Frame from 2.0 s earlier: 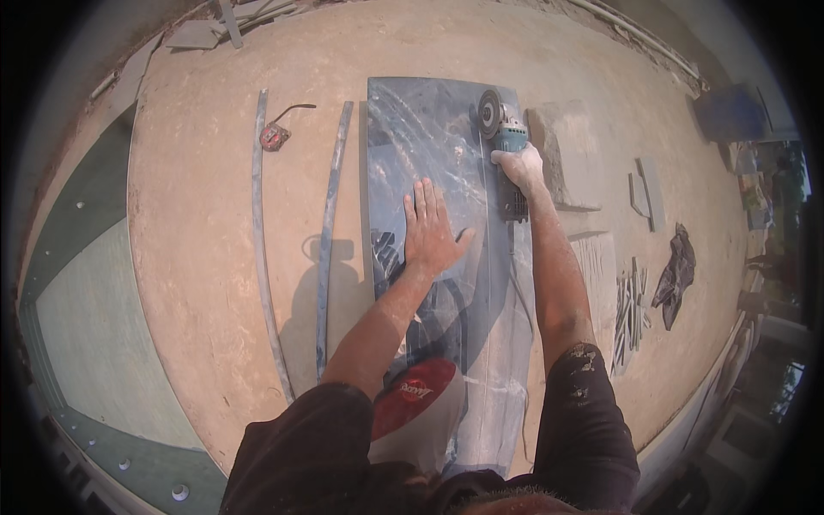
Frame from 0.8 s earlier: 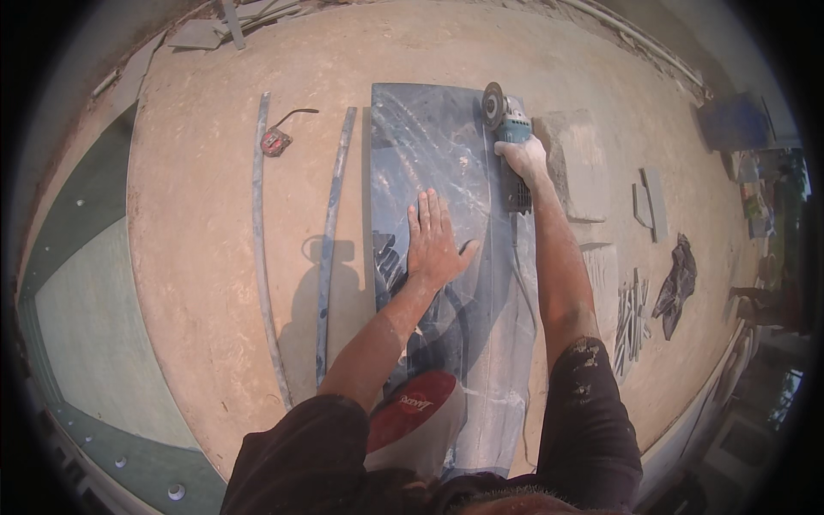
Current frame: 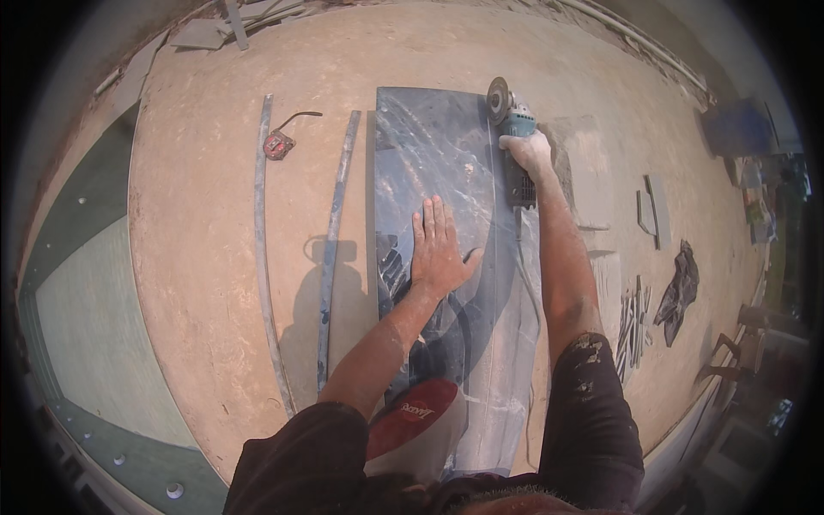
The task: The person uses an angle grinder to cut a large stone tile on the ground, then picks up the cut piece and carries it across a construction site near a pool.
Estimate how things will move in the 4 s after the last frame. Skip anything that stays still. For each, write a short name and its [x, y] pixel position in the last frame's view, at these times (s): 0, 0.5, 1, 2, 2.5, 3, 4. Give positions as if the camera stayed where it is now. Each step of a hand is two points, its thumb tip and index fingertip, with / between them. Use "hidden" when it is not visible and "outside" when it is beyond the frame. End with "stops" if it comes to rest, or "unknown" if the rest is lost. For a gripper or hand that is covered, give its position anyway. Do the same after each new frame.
right hand: [506, 142]/[520, 141] [503, 134]/[519, 137] [501, 129]/[516, 130] [498, 135]/[514, 134] [503, 156]/[519, 152] [501, 140]/[516, 139] [499, 124]/[514, 126]

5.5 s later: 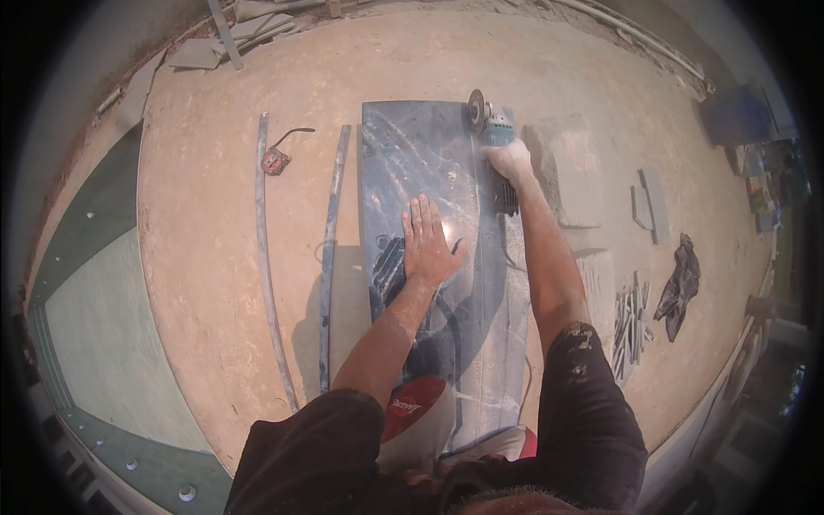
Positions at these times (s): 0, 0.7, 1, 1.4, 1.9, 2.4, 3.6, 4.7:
teal angle grinder: [497, 139] [498, 150] [498, 148] [498, 152] [500, 160] [503, 168] [502, 176] [503, 185]
right hand: [483, 151]/[500, 148] [486, 163]/[504, 158] [485, 160]/[502, 155] [484, 167]/[502, 159] [488, 174]/[508, 167] [490, 182]/[511, 173] [490, 190]/[510, 180] [490, 199]/[512, 186]

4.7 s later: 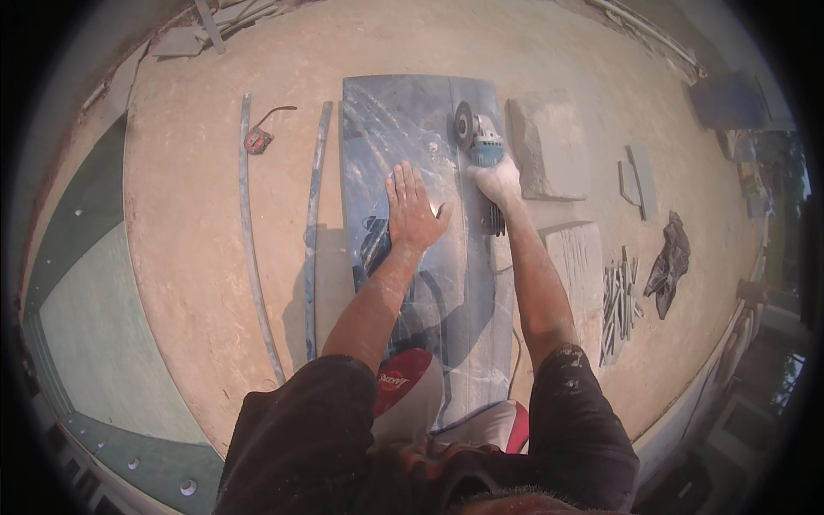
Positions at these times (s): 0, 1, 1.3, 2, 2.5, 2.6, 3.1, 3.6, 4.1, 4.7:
teal angle grinder: [487, 156] [485, 157] [486, 163] [490, 181] [492, 194] [491, 191] [487, 173] [486, 175] [489, 190] [491, 206]
right hand: [473, 170]/[496, 158] [472, 169]/[492, 160] [473, 177]/[494, 165] [476, 196]/[498, 184] [476, 208]/[500, 192] [477, 205]/[500, 190] [474, 188]/[497, 177] [474, 189]/[496, 177] [476, 204]/[497, 190] [476, 222]/[499, 207]

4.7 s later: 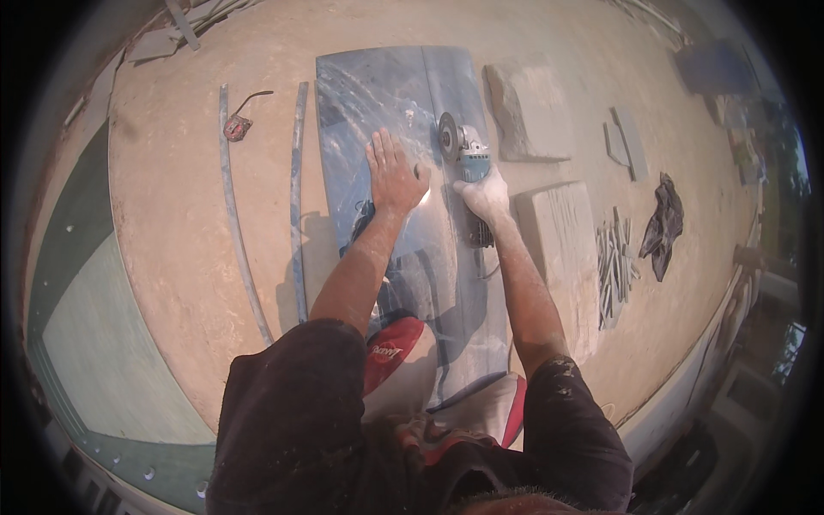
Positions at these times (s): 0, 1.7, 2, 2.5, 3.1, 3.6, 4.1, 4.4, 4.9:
teal angle grinder: [474, 169] [483, 229] [483, 233] [484, 245] [485, 268] [486, 288] [485, 311] [486, 320] [485, 333]
left hand: [418, 165]/[391, 134] [413, 157]/[389, 126] [403, 218]/[379, 188] [401, 264]/[377, 235] [404, 300]/[380, 273] [407, 332]/[381, 309] [401, 353]/[372, 328] [377, 369]/[346, 346] [295, 403]/[254, 392]
right hand: [460, 185]/[482, 169] [467, 245]/[489, 223] [469, 251]/[490, 230] [472, 264]/[489, 246] [474, 287]/[490, 267] [474, 306]/[492, 285] [472, 329]/[489, 306] [474, 338]/[488, 316] [473, 351]/[488, 328]

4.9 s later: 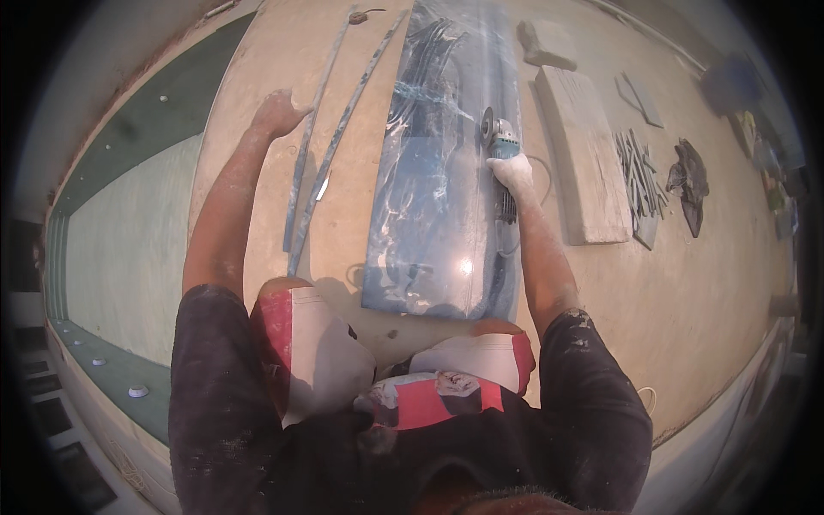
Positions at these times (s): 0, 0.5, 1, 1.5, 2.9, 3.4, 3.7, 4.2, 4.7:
teal angle grinder: [505, 151] [508, 175] [507, 196] [510, 216] [509, 266] [509, 285] [507, 294] [506, 310] [504, 323]
left hand: [312, 109]/[288, 93] [350, 114]/[335, 99] [367, 136]/[352, 120] [378, 144]/[365, 126] [394, 165]/[383, 153] [398, 162]/[384, 149] stops
right hand: [491, 162]/[509, 160] [494, 187]/[512, 184] [496, 209]/[512, 202] [496, 228]/[513, 220] [493, 276]/[516, 263] [491, 293]/[515, 281] [489, 302]/[513, 290] [487, 318]/[511, 306] [486, 330]/[509, 317]

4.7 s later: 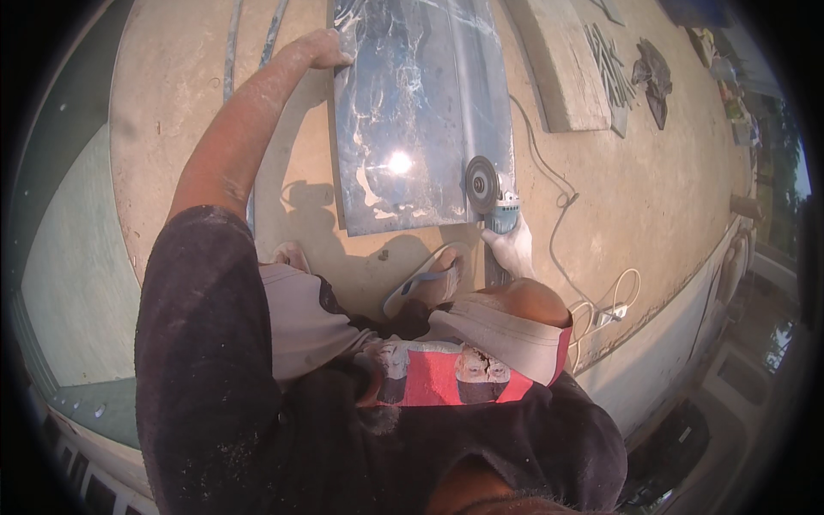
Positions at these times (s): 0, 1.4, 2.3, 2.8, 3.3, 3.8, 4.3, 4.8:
teal angle grinder: [501, 219] [503, 251] [526, 235] [529, 148] [501, 85] [514, 23] outside outside
left hand: [349, 61]/[329, 47] [354, 60]/[336, 43] [364, 46]/[343, 36] [531, 211]/[523, 216] [513, 155]/[487, 132] [528, 73]/[493, 50] [485, 28]/outside outside
right hand: [484, 230]/[503, 212] [486, 263]/[506, 243] [509, 253]/[520, 242] [528, 150]/[511, 148] [473, 97]/[485, 90] [480, 35]/[513, 40] outside outside

